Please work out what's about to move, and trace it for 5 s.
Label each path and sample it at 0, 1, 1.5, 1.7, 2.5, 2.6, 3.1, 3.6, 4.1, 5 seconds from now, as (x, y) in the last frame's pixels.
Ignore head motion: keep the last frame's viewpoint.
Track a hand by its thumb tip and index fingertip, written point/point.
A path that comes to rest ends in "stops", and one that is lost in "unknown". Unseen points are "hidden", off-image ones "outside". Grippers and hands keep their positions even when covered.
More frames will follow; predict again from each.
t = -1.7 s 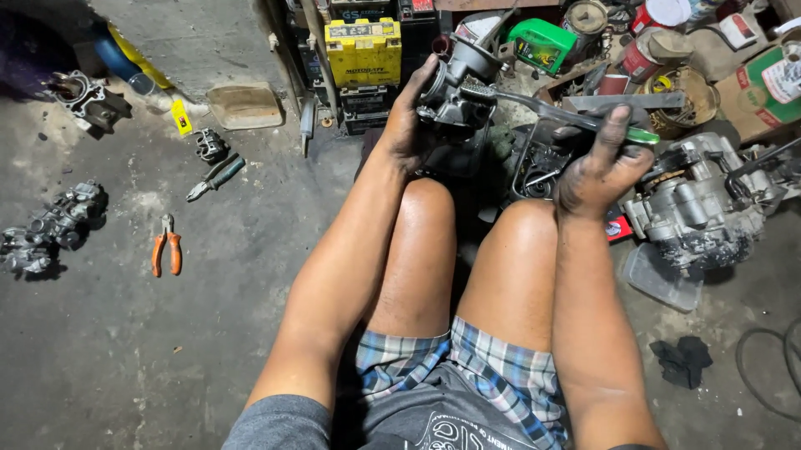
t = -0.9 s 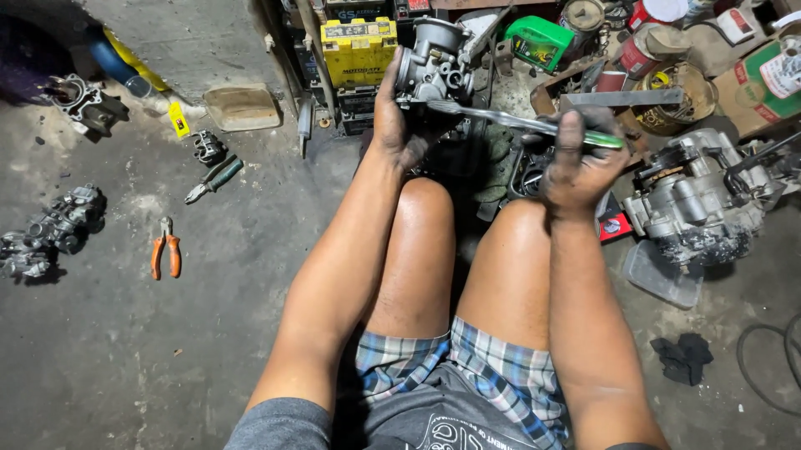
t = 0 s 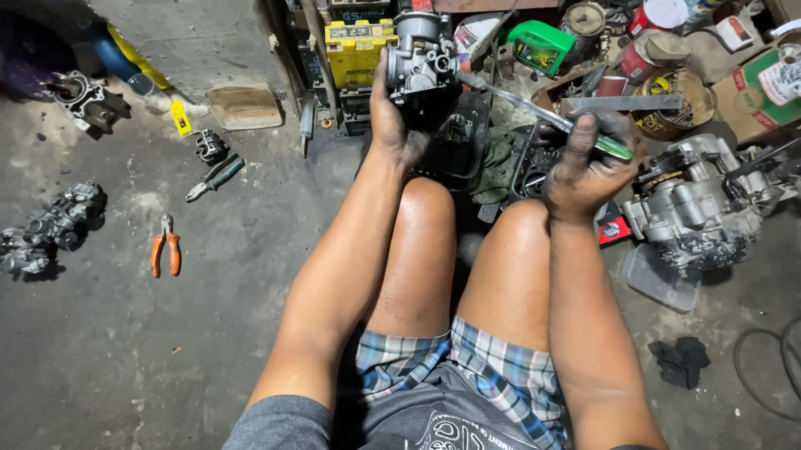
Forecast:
silver metal carburetor: (422, 60) (419, 66) (431, 71) (434, 76) (438, 79) (442, 77) (449, 73) (431, 67) (433, 73) (430, 73)
green-handled toothbrush: (546, 116) (549, 109) (555, 120) (575, 92) (563, 99) (556, 104) (588, 112) (541, 125) (533, 98) (544, 95)
left hand: (381, 54)/(423, 52) (382, 58)/(438, 58) (395, 55)/(445, 54) (398, 61)/(445, 59) (401, 62)/(447, 64) (408, 56)/(461, 48) (410, 57)/(448, 50) (393, 54)/(434, 41) (398, 56)/(440, 53) (394, 57)/(433, 55)
right hand: (587, 118)/(591, 118) (578, 100)/(573, 98) (569, 98)/(567, 117) (624, 106)/(612, 101) (614, 109)/(606, 102) (596, 111)/(596, 106) (608, 102)/(613, 98) (547, 107)/(547, 112) (568, 107)/(571, 102) (591, 105)/(587, 100)

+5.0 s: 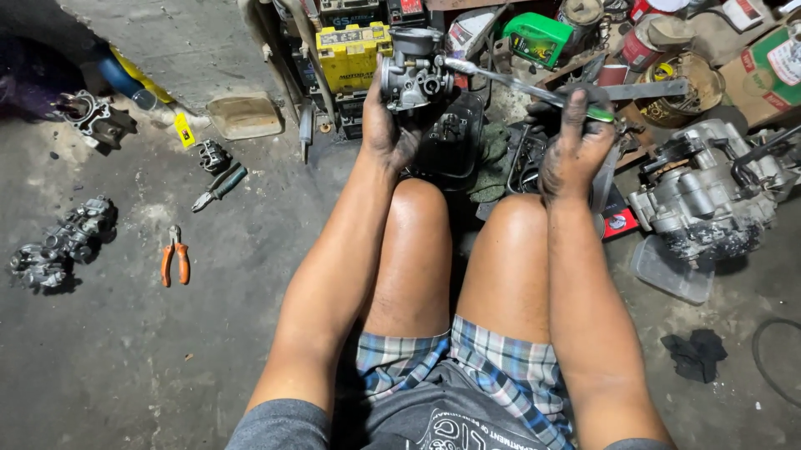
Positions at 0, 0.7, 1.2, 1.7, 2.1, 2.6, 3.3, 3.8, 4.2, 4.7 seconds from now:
silver metal carburetor: (416, 74) (413, 75) (438, 73) (448, 89) (442, 90) (438, 87) (446, 96) stops
green-handled toothbrush: (529, 90) (505, 141) (566, 89) (553, 101) (550, 95) (554, 100) (562, 90) (569, 97) (565, 96) (563, 95)
left hand: (379, 60)/(419, 55) (379, 61)/(415, 50) (415, 77)/(425, 69) (424, 78)/(433, 76) (412, 73)/(431, 76) (407, 73)/(422, 65) (422, 79)/(434, 80) (429, 83)/(433, 84) (437, 85)/(429, 75) (442, 90)/(426, 73)
right hand: (576, 97)/(574, 92) (502, 141)/(504, 137) (607, 94)/(602, 92) (599, 102)/(588, 95) (604, 104)/(605, 91) (611, 100)/(601, 99) (610, 97)/(600, 96) (621, 103)/(617, 100) (610, 101)/(606, 99) (614, 102)/(605, 98)

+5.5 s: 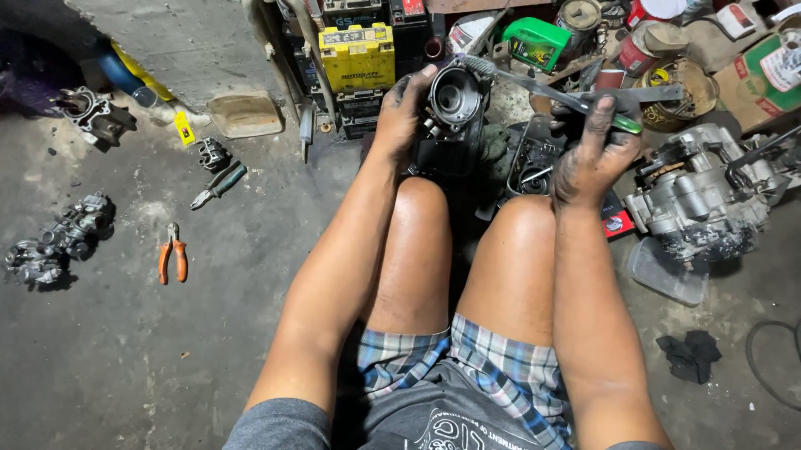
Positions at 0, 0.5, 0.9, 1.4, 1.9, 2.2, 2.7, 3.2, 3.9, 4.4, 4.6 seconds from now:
green-handled toothbrush: (551, 94) (547, 95) (539, 104) (530, 124) (536, 101) (557, 107) (526, 115) (518, 104) (543, 120) (568, 104) (568, 112)
left hand: (425, 74)/(439, 76) (426, 74)/(447, 87) (424, 74)/(442, 74) (425, 73)/(446, 79) (429, 75)/(449, 79) (416, 71)/(433, 70) (410, 66)/(436, 71) (419, 73)/(435, 69) (414, 69)/(430, 68) (410, 69)/(430, 68) (410, 71)/(424, 64)
right hand: (609, 102)/(599, 102) (605, 99)/(591, 98) (592, 104)/(584, 103) (586, 111)/(578, 106) (585, 107)/(582, 98) (616, 101)/(605, 103) (579, 105)/(570, 102) (564, 107)/(561, 102) (597, 105)/(593, 105) (630, 105)/(623, 103) (630, 104)/(621, 106)

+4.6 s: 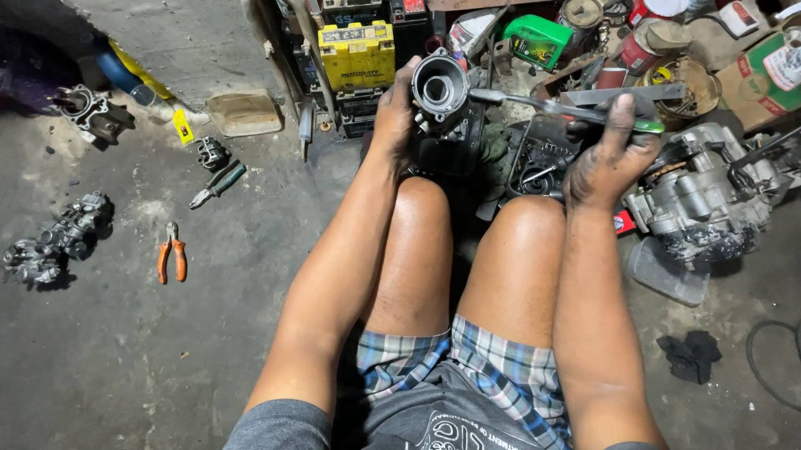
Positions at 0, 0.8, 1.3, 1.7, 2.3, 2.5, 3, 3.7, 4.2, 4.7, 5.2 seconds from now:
silver metal carburetor: (438, 94) (427, 92) (439, 98) (446, 108) (454, 113) (457, 120) (450, 117) (451, 117) (452, 117) (457, 121) (445, 113)
green-handled toothbrush: (566, 110) (543, 109) (536, 103) (530, 107) (535, 112) (533, 118) (568, 114) (562, 113) (561, 112) (530, 130) (576, 116)
left hand: (408, 70)/(422, 62) (395, 66)/(420, 70) (413, 66)/(442, 84) (420, 72)/(447, 93) (437, 78)/(448, 107) (448, 87)/(422, 116) (436, 76)/(456, 100) (440, 83)/(445, 102) (439, 80)/(446, 108) (456, 89)/(425, 98) (430, 75)/(449, 93)
right hand: (628, 102)/(619, 103) (553, 95)/(559, 99) (568, 108)/(579, 103) (562, 111)/(565, 109) (566, 108)/(576, 106) (543, 121)/(562, 110) (614, 114)/(618, 106) (608, 114)/(609, 101) (592, 109)/(604, 98) (534, 139)/(540, 123) (622, 126)/(624, 112)

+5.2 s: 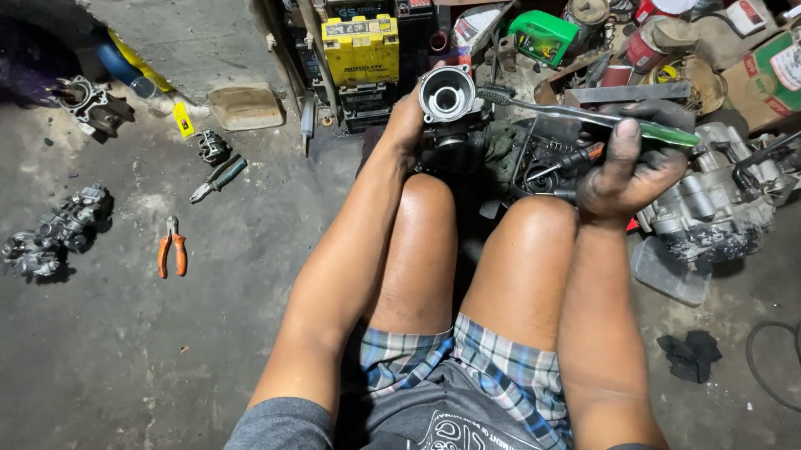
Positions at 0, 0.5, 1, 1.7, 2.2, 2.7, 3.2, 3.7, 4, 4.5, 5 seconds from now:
silver metal carburetor: (451, 110) (455, 114) (452, 106) (449, 86) (448, 83) (438, 91) (440, 95) (443, 96) (444, 98) (455, 108) (452, 110)
green-handled toothbrush: (586, 116) (543, 114) (557, 123) (570, 120) (517, 137) (571, 103) (548, 110) (542, 106) (563, 107) (517, 138) (500, 142)
left hand: (437, 71)/(455, 90) (447, 78)/(463, 94) (435, 69)/(438, 88) (443, 70)/(416, 58) (420, 62)/(422, 65) (421, 63)/(389, 82) (427, 64)/(388, 84) (430, 63)/(393, 80) (433, 65)/(391, 84) (450, 71)/(415, 87) (455, 78)/(417, 87)
right hand: (632, 127)/(634, 113) (557, 118)/(574, 107) (580, 119)/(590, 118) (616, 116)/(602, 116) (513, 141)/(514, 135) (594, 107)/(615, 99) (563, 110)/(572, 104) (554, 108)/(564, 104) (581, 103)/(581, 100) (500, 128)/(493, 96) (492, 143)/(484, 103)

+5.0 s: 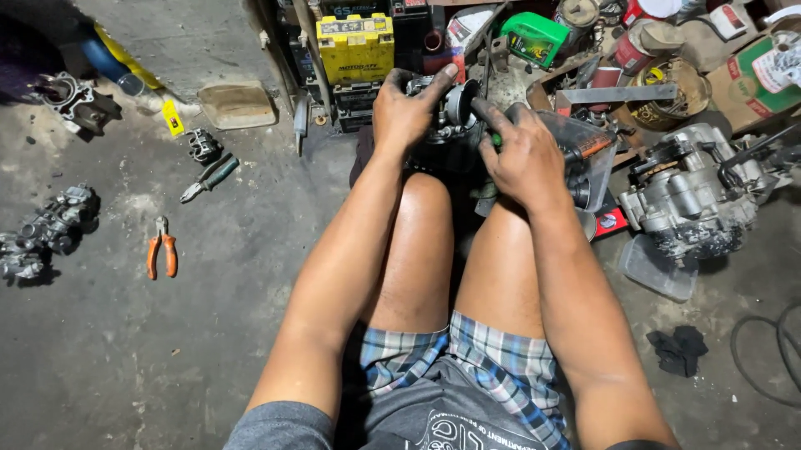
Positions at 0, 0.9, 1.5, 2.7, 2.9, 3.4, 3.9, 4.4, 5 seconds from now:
green-handled toothbrush: (496, 140) (496, 139) (510, 130) (505, 131) (506, 132) (495, 136) (492, 135) (494, 136) (515, 127)
right hand: (488, 140)/(480, 101) (485, 142)/(486, 95) (499, 130)/(501, 90) (495, 135)/(505, 98) (497, 134)/(501, 85) (484, 145)/(491, 96) (484, 147)/(490, 103) (485, 146)/(494, 102) (506, 127)/(527, 99)

